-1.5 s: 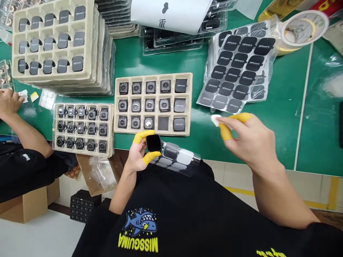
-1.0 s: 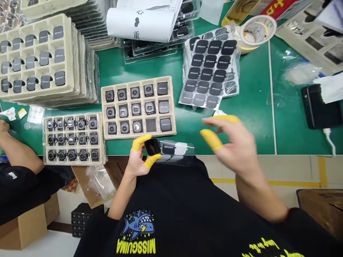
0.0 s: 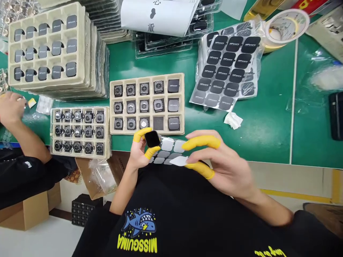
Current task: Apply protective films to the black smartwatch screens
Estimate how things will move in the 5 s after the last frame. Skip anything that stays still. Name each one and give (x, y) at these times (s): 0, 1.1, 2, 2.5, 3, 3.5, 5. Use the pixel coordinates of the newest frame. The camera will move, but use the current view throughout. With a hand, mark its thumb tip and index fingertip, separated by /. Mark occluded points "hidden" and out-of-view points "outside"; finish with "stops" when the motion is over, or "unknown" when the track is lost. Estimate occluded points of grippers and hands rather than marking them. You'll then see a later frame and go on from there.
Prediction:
black smartwatch body: (152, 139) (162, 146) (162, 146) (162, 146) (161, 146) (161, 145) (158, 125)
clear film backing sheet with grey squares: (169, 151) (175, 159) (175, 160) (176, 161) (175, 161) (173, 160) (160, 163)
black protective film with logo: (179, 161) (162, 146) (162, 146) (162, 146) (162, 145) (160, 145) (155, 122)
left hand: (159, 150)/(150, 131) (168, 161)/(162, 135) (167, 160)/(162, 136) (166, 158)/(162, 136) (165, 162)/(161, 135) (165, 159)/(161, 135) (159, 152)/(156, 129)
right hand: (185, 160)/(186, 163) (164, 142)/(166, 146) (164, 142)/(165, 146) (164, 142)/(165, 147) (164, 142)/(165, 146) (159, 146)/(163, 133) (164, 107)/(160, 102)

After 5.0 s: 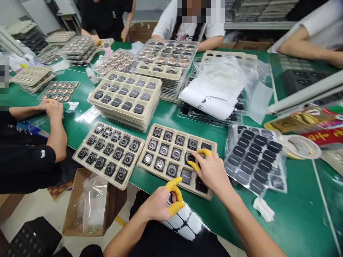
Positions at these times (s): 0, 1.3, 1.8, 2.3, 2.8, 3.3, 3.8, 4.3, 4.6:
black smartwatch body: (190, 158) hidden hidden (193, 198) (188, 192) (184, 183) (183, 185) (190, 188) (206, 193)
small white wiping cloth: (263, 209) (263, 209) (263, 209) (263, 209) (263, 209) (263, 209) (263, 209) (263, 209) (258, 199)
clear film backing sheet with grey squares: (183, 222) hidden hidden (192, 228) (195, 224) (192, 209) (191, 211) (199, 213) (217, 223)
left hand: (184, 207)/(185, 179) (189, 209)/(179, 187) unknown

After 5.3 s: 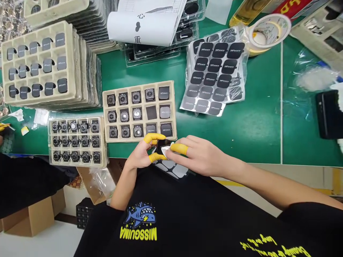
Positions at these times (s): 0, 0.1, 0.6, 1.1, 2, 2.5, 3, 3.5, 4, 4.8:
black smartwatch body: (162, 147) (162, 148) (160, 148) (160, 149) (159, 150) (151, 145) (153, 145) (155, 147) (151, 147) (151, 147)
small white wiping cloth: (166, 151) (165, 151) (162, 143) (162, 153) (161, 155) (169, 133) (155, 139) (157, 151) (167, 143) (168, 142)
clear film backing sheet with grey squares: (171, 168) (174, 170) (171, 170) (170, 172) (166, 173) (168, 163) (168, 165) (164, 171) (167, 165) (167, 165)
left hand: (166, 161)/(165, 139) (165, 162)/(165, 140) (165, 160)/(162, 140) (162, 164)/(162, 141) (161, 167)/(160, 142) (155, 158)/(151, 135) (155, 159)/(153, 136) (157, 162)/(155, 138) (154, 161)/(150, 138) (154, 161)/(149, 138)
right hand: (175, 155)/(165, 153) (175, 156)/(163, 155) (171, 150)/(160, 145) (171, 158)/(159, 157) (169, 162)/(157, 162) (178, 139)/(161, 138) (165, 142)/(153, 140) (163, 159)/(154, 156) (177, 141)/(162, 142) (178, 141)/(161, 141)

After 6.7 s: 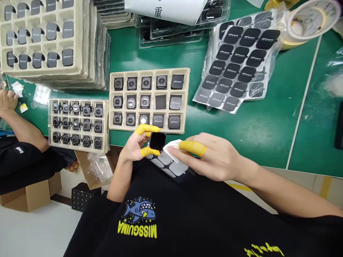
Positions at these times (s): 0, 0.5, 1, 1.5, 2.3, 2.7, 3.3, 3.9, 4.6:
small white wiping cloth: (172, 149) (169, 140) (164, 149) (159, 139) (171, 148) (175, 126) (168, 143) (183, 136) (163, 140)
left hand: (158, 158)/(157, 131) (159, 160)/(159, 133) (160, 159)/(162, 137) (162, 160)/(163, 134) (161, 157)/(160, 131) (161, 153)/(158, 128) (159, 156)/(157, 132) (157, 154)/(155, 131) (165, 159)/(166, 136)
right hand: (181, 153)/(170, 153) (177, 143)/(166, 141) (172, 159)/(160, 155) (167, 146)/(157, 139) (179, 153)/(167, 150) (188, 129)/(171, 126) (175, 152)/(164, 149) (194, 136)/(180, 137) (171, 149)/(160, 144)

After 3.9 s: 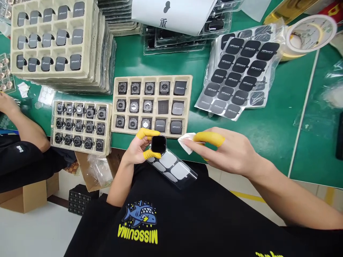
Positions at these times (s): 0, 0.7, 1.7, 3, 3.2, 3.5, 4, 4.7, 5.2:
black smartwatch body: (159, 144) (164, 146) (159, 144) (159, 144) (162, 146) (158, 150) (164, 149) (165, 144) (167, 145)
small white wiping cloth: (186, 142) (166, 145) (176, 143) (231, 129) (231, 129) (231, 129) (231, 129) (223, 129) (197, 151)
clear film backing sheet with grey squares: (174, 168) (175, 176) (173, 168) (181, 152) (182, 154) (184, 149) (186, 152) (194, 147) (188, 150)
left hand: (159, 159)/(157, 135) (167, 164)/(168, 141) (160, 158)/(158, 134) (162, 158)/(155, 134) (163, 161)/(158, 136) (158, 165)/(156, 141) (166, 164)/(163, 139) (166, 159)/(162, 134) (168, 161)/(165, 135)
right hand: (196, 142)/(182, 142) (173, 154)/(163, 149) (185, 143)/(168, 145) (207, 143)/(207, 127) (177, 149)/(175, 137) (179, 140)/(177, 134) (178, 140)/(171, 136) (216, 131)/(224, 123) (203, 153)/(193, 154)

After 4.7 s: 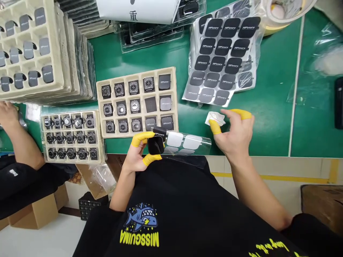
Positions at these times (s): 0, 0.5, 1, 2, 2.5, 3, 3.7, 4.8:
small white wiping cloth: (214, 119) (182, 152) (167, 130) (169, 132) (171, 149) (163, 157) (152, 156) (192, 130)
clear film backing sheet with grey squares: (184, 144) (179, 148) (182, 158) (177, 153) (176, 156) (175, 154) (174, 173) (180, 160)
left hand: (159, 160)/(151, 135) (161, 162)/(154, 136) (158, 165)/(151, 138) (159, 162)/(153, 136) (158, 164)/(153, 137) (160, 168)/(154, 140) (158, 166)/(157, 141) (153, 166)/(148, 137)
right hand: (208, 121)/(216, 111) (192, 151)/(182, 153) (182, 131)/(167, 134) (181, 138)/(166, 134) (184, 155)/(165, 151) (173, 165)/(162, 163) (162, 164)/(162, 165) (211, 131)/(185, 130)

